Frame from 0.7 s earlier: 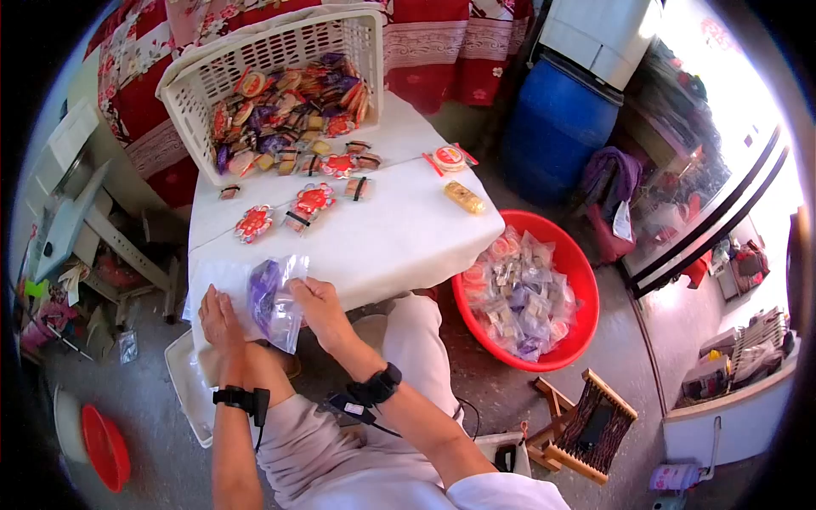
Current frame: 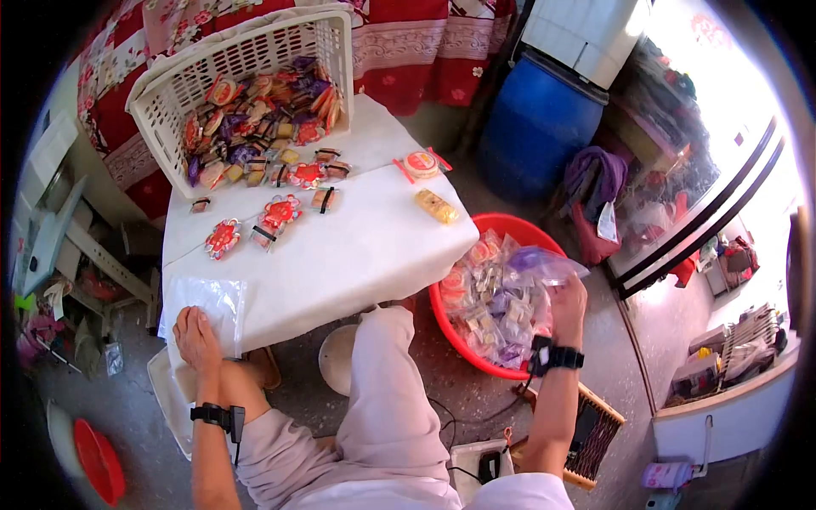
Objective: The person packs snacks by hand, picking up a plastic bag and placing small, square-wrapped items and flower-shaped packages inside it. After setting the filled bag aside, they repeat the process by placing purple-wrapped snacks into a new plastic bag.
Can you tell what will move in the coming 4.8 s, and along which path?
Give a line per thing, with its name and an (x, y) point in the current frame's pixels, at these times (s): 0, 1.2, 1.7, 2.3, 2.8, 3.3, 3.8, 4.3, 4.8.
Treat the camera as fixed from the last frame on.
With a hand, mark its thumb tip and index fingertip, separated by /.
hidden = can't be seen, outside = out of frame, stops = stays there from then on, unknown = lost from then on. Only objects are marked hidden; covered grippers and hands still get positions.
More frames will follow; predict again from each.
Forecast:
clear plastic zip bag: (210, 312) (210, 312) (210, 312) (210, 312) (210, 312) (210, 308) (218, 305) (208, 310) (204, 296)

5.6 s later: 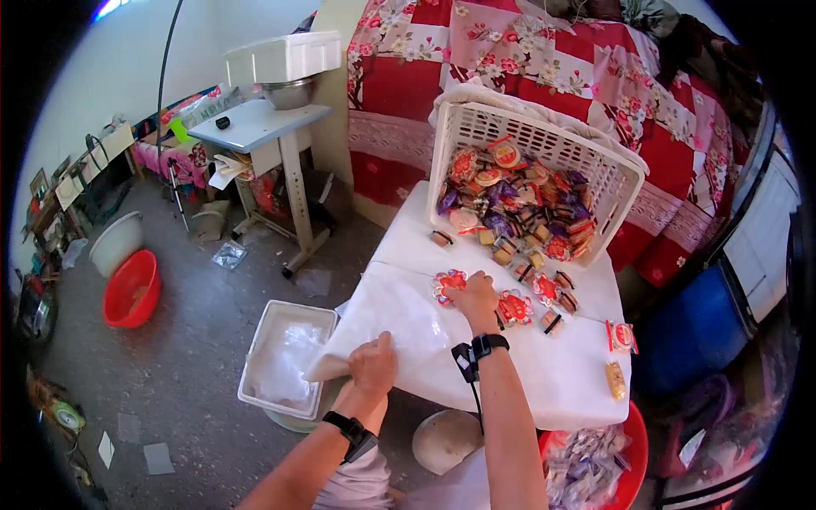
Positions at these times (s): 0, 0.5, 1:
red flower-shaped snack package: (449, 286) (462, 312) (423, 351)
right hand: (450, 286)/(476, 281) (480, 316)/(477, 324) (443, 351)/(438, 361)

